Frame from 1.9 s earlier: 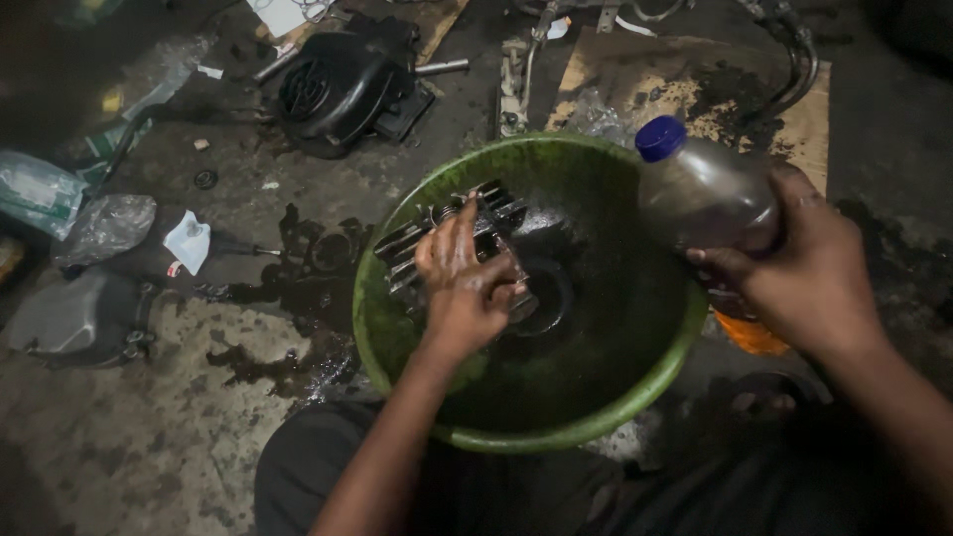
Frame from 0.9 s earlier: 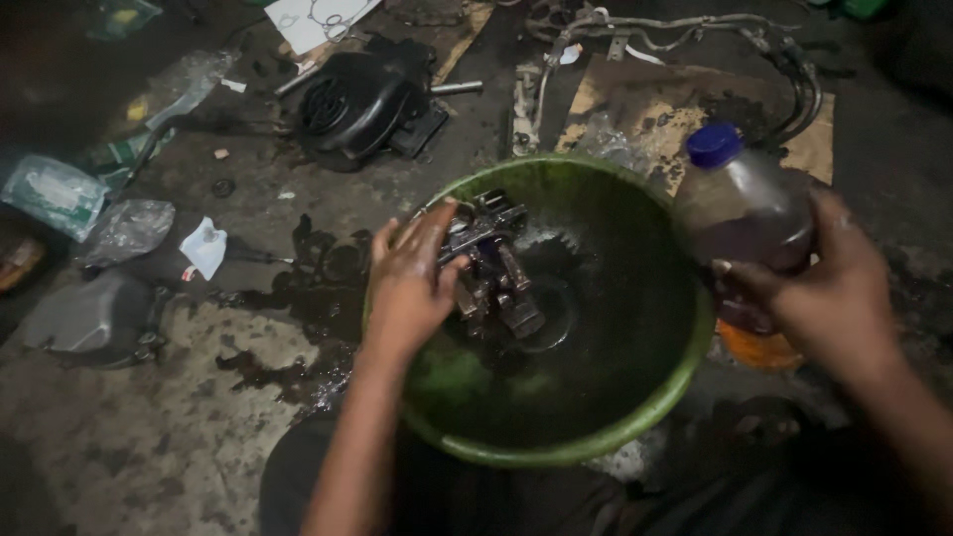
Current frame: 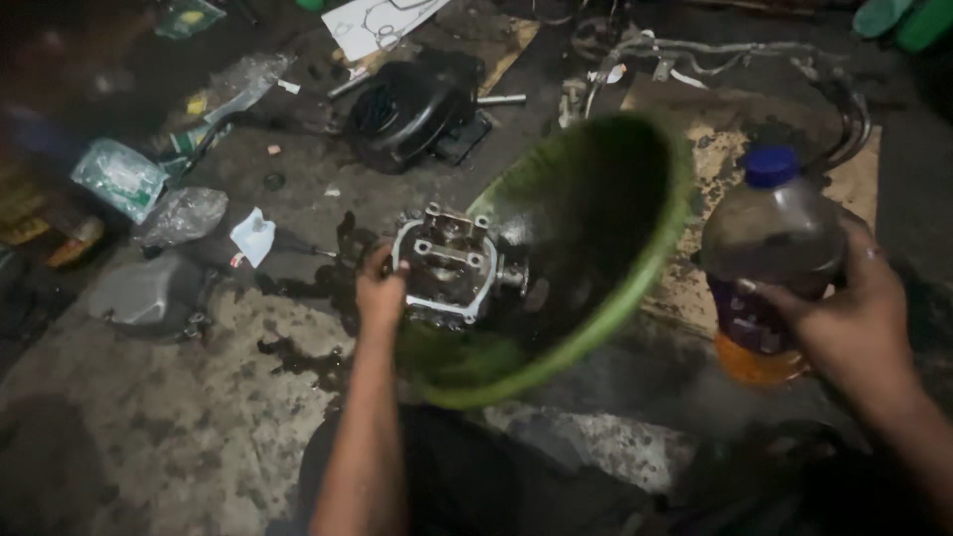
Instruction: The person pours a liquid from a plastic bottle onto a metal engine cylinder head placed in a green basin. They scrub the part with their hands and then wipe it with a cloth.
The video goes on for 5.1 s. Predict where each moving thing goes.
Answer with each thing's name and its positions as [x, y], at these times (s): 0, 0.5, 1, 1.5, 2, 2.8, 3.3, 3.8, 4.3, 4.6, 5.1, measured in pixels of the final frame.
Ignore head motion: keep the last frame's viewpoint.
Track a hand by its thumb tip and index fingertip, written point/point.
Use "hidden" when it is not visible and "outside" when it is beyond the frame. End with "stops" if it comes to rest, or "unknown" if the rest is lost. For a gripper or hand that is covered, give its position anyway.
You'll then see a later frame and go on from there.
plastic bottle with blue cap and orange liquid: [770, 275] [836, 235] [846, 247] [851, 252] [873, 228] outside [880, 214] [781, 279] [787, 250] [782, 254] [782, 245]
metal engine cylinder head: [450, 268] [455, 266] [514, 269] [563, 299] [571, 301] [550, 371] [550, 371] [548, 379] [563, 374] [564, 362] [563, 371]
green plastic basin: [539, 265] [576, 288] [568, 294] [568, 294] [568, 294] [560, 344] [550, 353] stops
left hand: [406, 263]/[391, 242] [414, 282]/[408, 235] [511, 305]/[526, 269] [607, 347]/[653, 337] [608, 374]/[650, 362] [415, 364]/[412, 339] [400, 359]/[389, 343] [551, 308]/[509, 285] [565, 370]/[537, 289] [567, 379]/[536, 290] [544, 343]/[544, 297]
right hand: [751, 288]/[806, 215] [829, 259]/[835, 242] [838, 290]/[835, 266] [820, 261]/[893, 212] [858, 229]/outside [910, 209]/outside [837, 225]/outside [756, 303]/[715, 239] [733, 320]/[668, 274] [725, 337]/[675, 289] [724, 330]/[679, 275]

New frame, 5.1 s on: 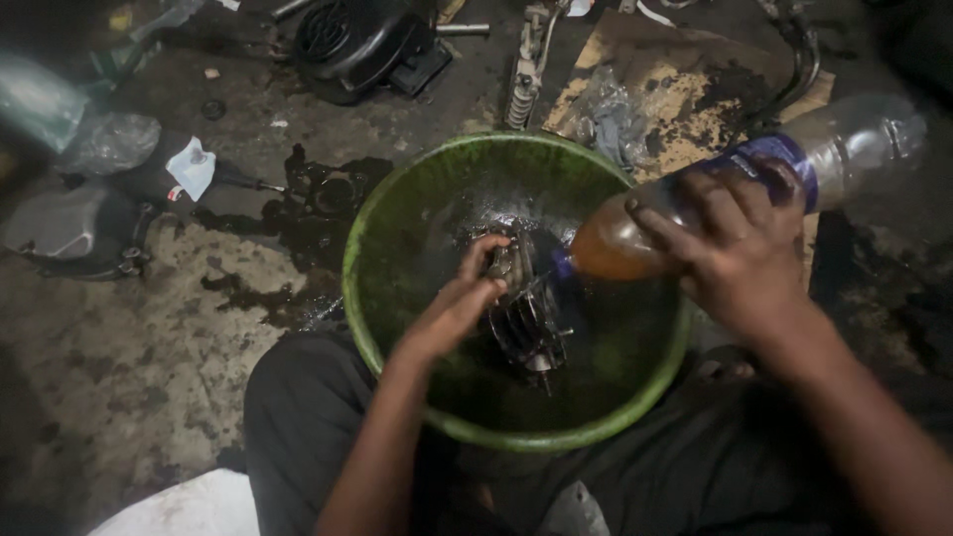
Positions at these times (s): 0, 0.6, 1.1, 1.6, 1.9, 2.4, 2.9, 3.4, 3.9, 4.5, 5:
plastic bottle with blue cap and orange liquid: [737, 194] [700, 201] [712, 183] [720, 185] [720, 190] [723, 185] [726, 185] [726, 189] [731, 186] [687, 191] [692, 190]
metal engine cylinder head: [520, 310] [516, 295] [510, 290] [511, 286] [512, 291] [511, 285] [516, 293] [515, 293] [504, 288] [511, 290] [514, 295]
left hand: [503, 282]/[505, 238] [510, 290]/[510, 288] [531, 275]/[512, 247] [528, 271]/[487, 274] [526, 277]/[514, 276] [461, 228]/[485, 231] [539, 298]/[515, 288] [541, 290]/[518, 261] [426, 228]/[436, 244] [482, 261]/[488, 272] [500, 263]/[503, 273]
right hand: [675, 274]/[637, 220] [687, 218]/[687, 151] [696, 199]/[752, 123] [703, 207]/[761, 129] [704, 213]/[761, 138] [702, 210]/[767, 131] [701, 207]/[766, 129] [703, 209]/[767, 136] [710, 206]/[774, 139] [689, 218]/[707, 139] [688, 218]/[716, 141]

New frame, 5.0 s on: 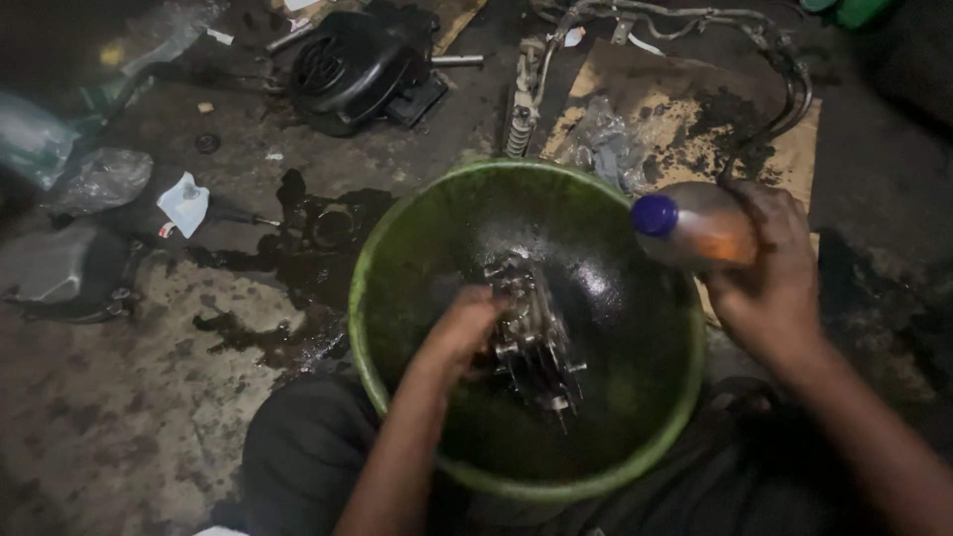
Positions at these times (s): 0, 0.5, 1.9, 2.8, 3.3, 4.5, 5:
plastic bottle with blue cap and orange liquid: [707, 228] [732, 215] [748, 215] [751, 215] [756, 211] [750, 214] [760, 214]
metal engine cylinder head: [524, 335] [567, 340] [567, 336] [563, 329] [561, 333] stops
left hand: [507, 301]/[510, 310] [552, 313]/[564, 319] [560, 291]/[563, 307] [576, 298]/[563, 298] [553, 286]/[550, 302] [539, 292]/[549, 279] [538, 312]/[552, 295]
right hand: [705, 255]/[731, 179] [720, 251]/[762, 170] [747, 251]/[807, 159] [748, 253]/[801, 163] [742, 247]/[807, 164] [723, 246]/[797, 165] [732, 241]/[813, 164]

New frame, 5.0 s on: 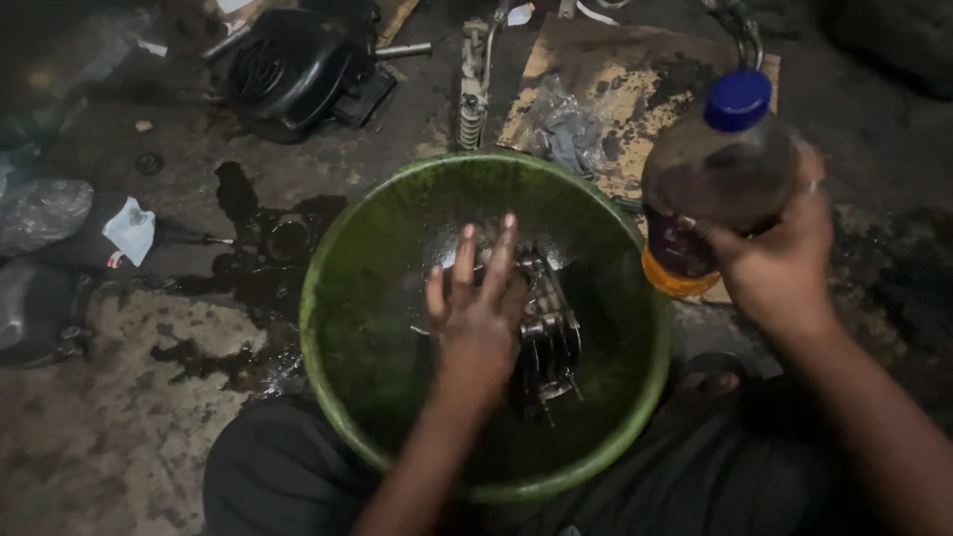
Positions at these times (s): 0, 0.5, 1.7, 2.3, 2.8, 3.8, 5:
plastic bottle with blue cap and orange liquid: [713, 188] [726, 185] [718, 191] [716, 194] [711, 194] [708, 193] [758, 159]
left hand: [504, 305]/[517, 286] [491, 318]/[498, 272] [281, 269]/[265, 268] [524, 311]/[516, 278] [506, 292]/[521, 282] [534, 293]/[511, 305] [549, 297]/[556, 279]
right hand: [688, 218]/[761, 132] [696, 216]/[776, 136] [693, 213]/[761, 135] [692, 219]/[762, 141] [689, 222]/[758, 141] [686, 222]/[746, 144] [685, 238]/[635, 203]

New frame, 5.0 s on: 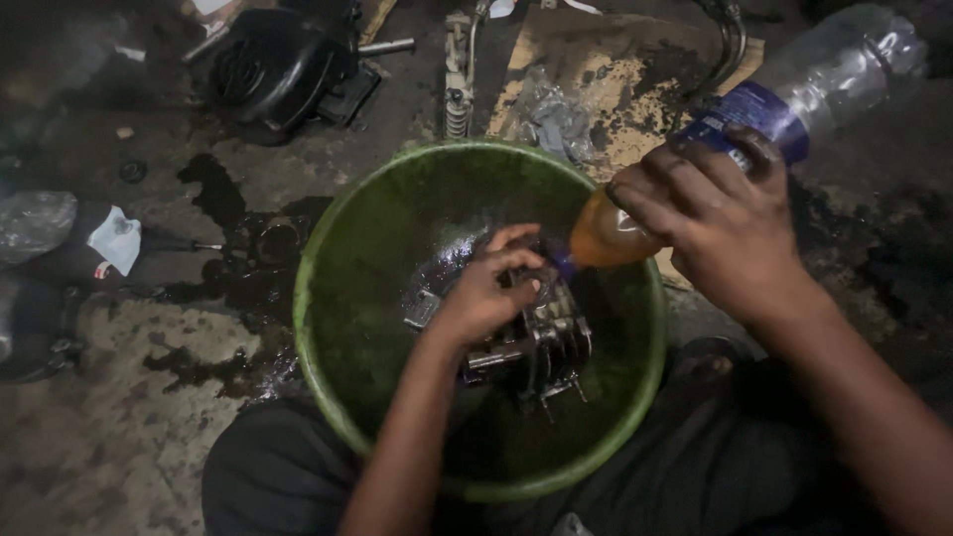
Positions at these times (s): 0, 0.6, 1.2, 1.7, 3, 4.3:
plastic bottle with blue cap and orange liquid: [737, 146] [744, 141] [747, 150] [749, 148] [755, 146] [736, 169]
metal engine cylinder head: [532, 328] [528, 326] [523, 326] [522, 332] [501, 325] [515, 324]
left hand: [538, 290]/[544, 272] [536, 293]/[536, 278] [542, 269]/[530, 277] [546, 267]/[532, 279] [515, 319]/[516, 274] [499, 302]/[529, 268]
right hand: [669, 227]/[619, 193] [668, 224]/[627, 182] [677, 215]/[640, 173] [683, 209]/[650, 173] [682, 222]/[657, 190] [660, 239]/[642, 215]

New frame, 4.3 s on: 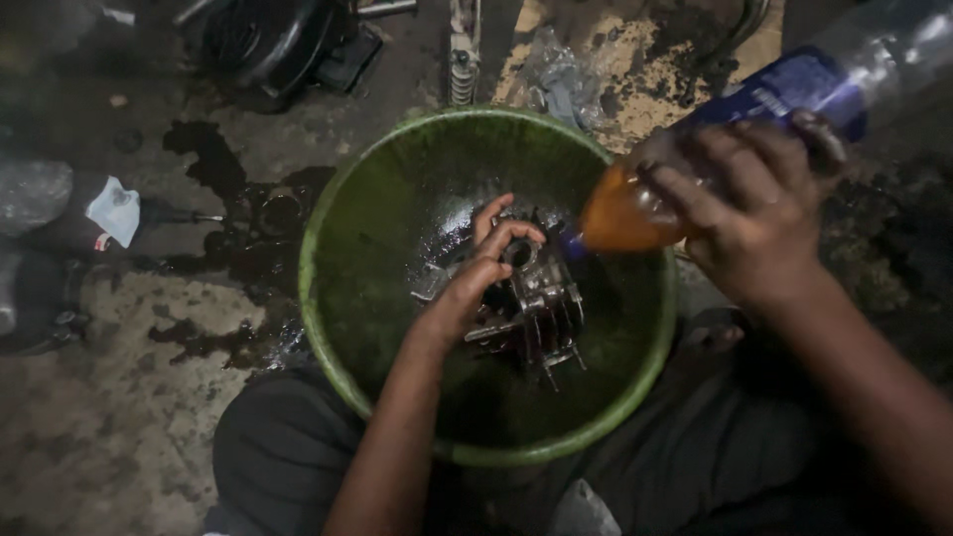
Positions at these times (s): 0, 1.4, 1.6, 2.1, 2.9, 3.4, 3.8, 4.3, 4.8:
plastic bottle with blue cap and orange liquid: [759, 131] [728, 115] [733, 115] [738, 128] [739, 186] [753, 189] [770, 147] [763, 135] [735, 134]
metal engine cylinder head: [524, 298] [502, 304] [492, 296] [491, 293] [535, 345] [537, 349] [522, 326] [496, 321] [497, 311]
left hand: [508, 275]/[539, 239] [523, 284]/[522, 265] [476, 285]/[480, 271] [481, 301]/[488, 278] [555, 321]/[556, 276] [564, 307]/[565, 273] [553, 270]/[549, 265] [471, 295]/[461, 291] [485, 266]/[462, 194]
right hand: [676, 208]/[658, 183] [721, 155]/[799, 61] [716, 144]/[797, 55] [732, 146]/[762, 112] [719, 208]/[797, 132] [728, 207]/[804, 132] [742, 167]/[858, 85] [733, 163]/[818, 74] [709, 168]/[784, 75]

